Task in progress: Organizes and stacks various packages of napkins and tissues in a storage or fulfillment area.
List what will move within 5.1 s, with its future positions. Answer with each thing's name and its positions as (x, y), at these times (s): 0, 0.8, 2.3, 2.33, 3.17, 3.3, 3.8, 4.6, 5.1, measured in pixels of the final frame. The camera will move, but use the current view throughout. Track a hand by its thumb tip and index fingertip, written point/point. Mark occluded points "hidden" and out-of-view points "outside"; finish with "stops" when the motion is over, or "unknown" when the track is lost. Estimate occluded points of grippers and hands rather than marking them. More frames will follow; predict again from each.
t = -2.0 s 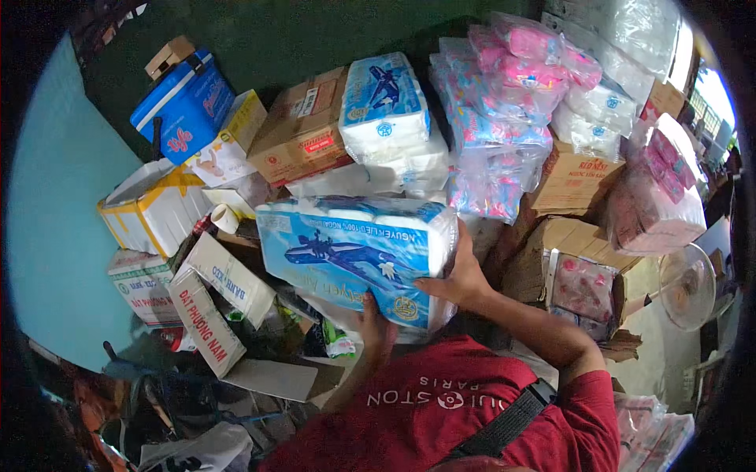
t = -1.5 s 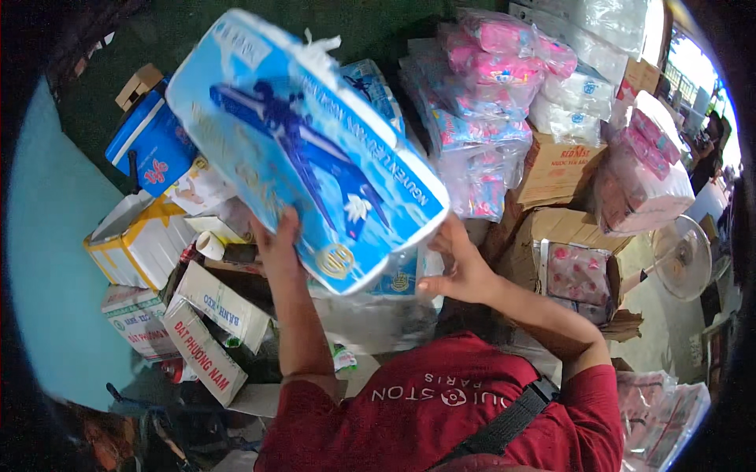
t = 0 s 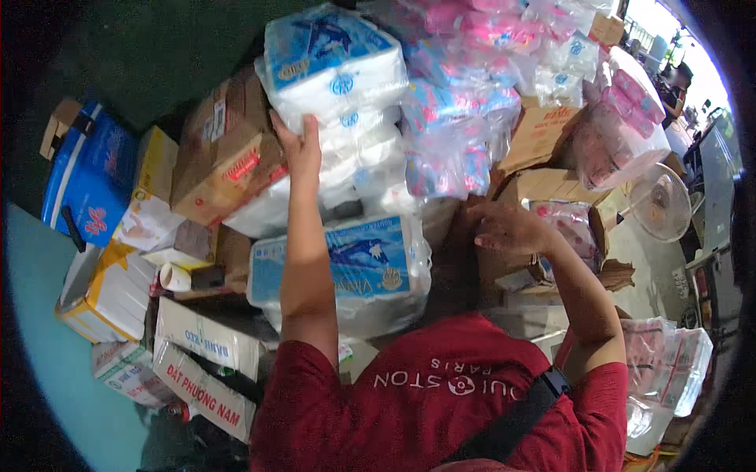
blue airplane-print toilet paper pack: (333, 65) (345, 84) stops
blue airplane-print toilet paper pack: (343, 262) (333, 264) (618, 173) (616, 172) (643, 111) (607, 95) outside (316, 23) (327, 21)
left hand: (311, 116)/(275, 114) (402, 220)/(388, 206) (564, 264)/(522, 103) (538, 270)/(491, 119) (409, 256)/(393, 182) (356, 229)/(362, 158) (235, 5)/(263, 6) (311, 79)/(236, 55) (319, 67)/(256, 48)
right hand: (480, 244)/(474, 214) (507, 292)/(502, 267) (620, 230)/(606, 199) (631, 231)/(617, 200) unknown

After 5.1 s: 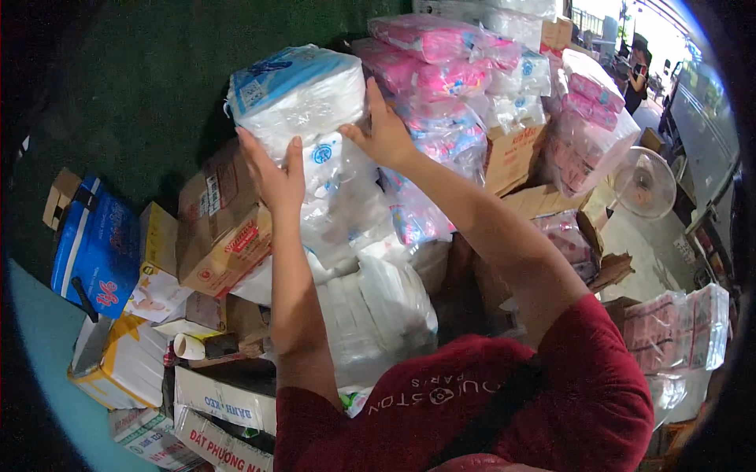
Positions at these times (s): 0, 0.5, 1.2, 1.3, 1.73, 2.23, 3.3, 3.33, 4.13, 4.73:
blue airplane-print toilet paper pack: (298, 97) (306, 98) (319, 99) stops
pink polka-dot flat packet: (562, 234) (562, 234) (562, 234) (562, 234) (576, 232) (565, 232) (563, 232) (564, 228) (489, 249) (337, 310)
left hand: (297, 140)/(240, 128) (316, 181)/(279, 156) (407, 313)/(394, 293) (408, 305)/(395, 288) (491, 252)/(490, 241) (539, 237)/(533, 235) (540, 235)/(539, 231) (540, 232)/(538, 228) (438, 292)/(428, 277) (298, 332)/(282, 320)
right hand: (344, 133)/(372, 85) (407, 205)/(402, 159) (593, 217)/(589, 213) (610, 224)/(605, 220) (593, 256)/(593, 249) (577, 251)/(574, 251) (577, 243)/(576, 247) (579, 242)/(577, 244) (555, 258)/(541, 235) (403, 296)/(400, 277)

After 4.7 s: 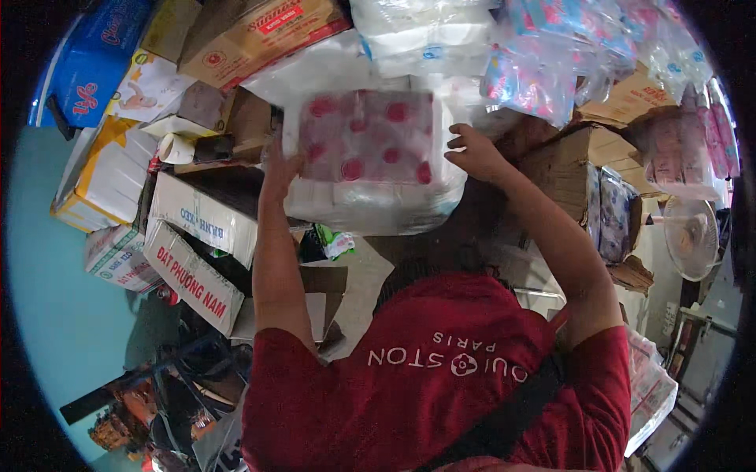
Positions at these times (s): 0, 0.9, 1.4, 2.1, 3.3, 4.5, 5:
blue polka-dot flat packet: (597, 226) (597, 226) (600, 214) (571, 197) (649, 203) (371, 116) (366, 155)
left hand: (306, 151)/(293, 132) (478, 120)/(480, 101) (603, 193)/(603, 177) (587, 205)/(583, 188) (608, 176)/(605, 132) (295, 146)/(293, 133) (387, 170)/(373, 142)
right hand: (449, 156)/(453, 133) (559, 240)/(563, 226) (583, 245)/(583, 242) (563, 240)/(565, 237) (668, 244)/(667, 230) (458, 149)/(456, 137) (455, 239)/(451, 214)

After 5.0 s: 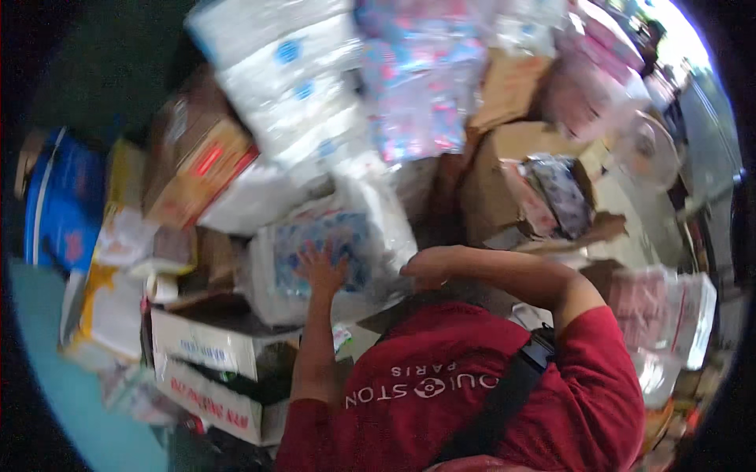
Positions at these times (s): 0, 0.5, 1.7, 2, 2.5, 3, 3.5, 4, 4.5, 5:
blue polka-dot flat packet: (319, 251) (302, 237) (295, 245) (295, 245) (295, 245) (295, 245) (295, 245) hidden hidden hidden
purple polka-dot flat packet: (558, 195) (558, 195) (566, 190) (563, 175) (615, 161) (589, 146) (507, 129) (304, 218) (297, 229) (312, 229)
left hand: (340, 257)/(319, 238) (350, 227)/(334, 210) (525, 203)/(518, 194) (538, 179)/(528, 170) (535, 176)/(512, 138) (550, 159)/(542, 126) (420, 181)/(407, 154) (246, 258)/(237, 247) (252, 253)/(245, 249) (338, 253)/(327, 235)
right hand: (414, 290)/(403, 271) (496, 251)/(493, 237) (560, 227)/(558, 228) (572, 204)/(569, 205) (657, 165)/(657, 157) (660, 146)/(661, 136) (589, 145)/(586, 140) (396, 207)/(393, 201) (358, 236)/(357, 205) (425, 266)/(420, 248)

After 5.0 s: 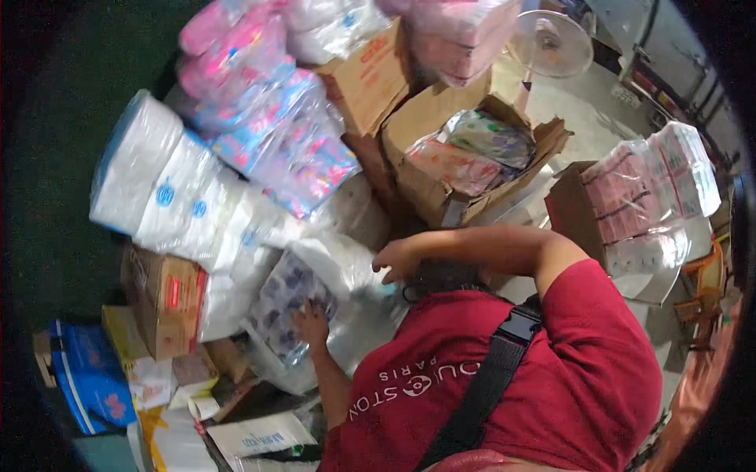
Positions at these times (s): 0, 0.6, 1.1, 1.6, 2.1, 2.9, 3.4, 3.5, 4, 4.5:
green polka-dot flat packet: (490, 137) (490, 137) (488, 139) (497, 131) (479, 117) (484, 112) (471, 85) (464, 61) (476, 18) (487, 19)
left hand: (322, 308)/(306, 298) (419, 187)/(407, 163) (457, 175)/(449, 165) (461, 164)/(448, 141) (484, 112)/(488, 75) (438, 95)/(433, 100) (405, 87)/(424, 84) (407, 74)/(398, 66) (443, 2)/outside (439, 28)/outside
right hand: (387, 286)/(378, 271) (506, 166)/(501, 158) (515, 169)/(515, 169) (527, 174)/(523, 174) (513, 124)/(513, 120) (530, 84)/(521, 69) (536, 42)/(528, 31) (547, 51)/(544, 50) (536, 27)/(532, 14) (559, 21)/(553, 14)

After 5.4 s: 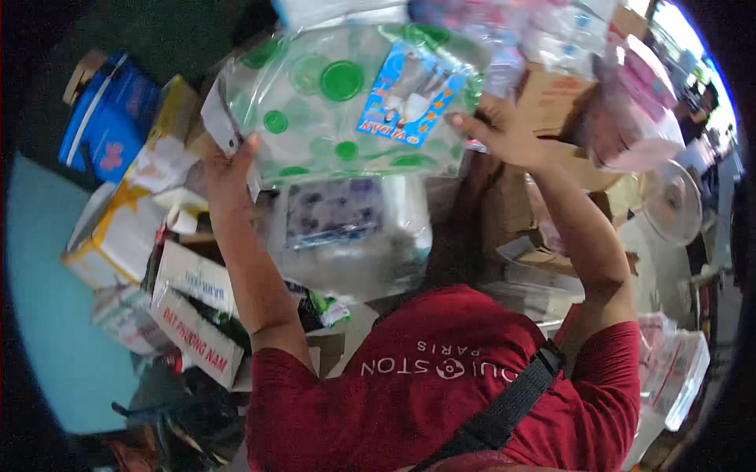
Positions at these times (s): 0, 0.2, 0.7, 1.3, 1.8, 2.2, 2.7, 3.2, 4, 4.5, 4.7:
green polka-dot flat packet: (345, 106) (309, 174) (330, 192) (347, 193) (356, 198) stops
blue polka-dot flat packet: (581, 229) (581, 229) (581, 229) (581, 229) (583, 224) (574, 224) (569, 225) (571, 223) (577, 198) (609, 196) (611, 178)
left hand: (258, 139)/(238, 123) (247, 200)/(235, 190) (284, 201)/(262, 182) (346, 201)/(331, 184) (536, 187)/(534, 166) (530, 203)/(527, 176) (530, 198)/(519, 186) (524, 195)/(515, 187) (533, 200)/(531, 186) (620, 219)/(615, 175) (603, 180)/(596, 158)
right hand: (456, 123)/(453, 116) (384, 168)/(389, 159) (372, 191)/(381, 168) (513, 242)/(514, 232) (572, 249)/(575, 243) (565, 258)/(564, 247) (555, 267)/(552, 258) (550, 265)/(547, 255) (595, 217)/(595, 216) (634, 175)/(633, 171) (640, 179)/(647, 165)

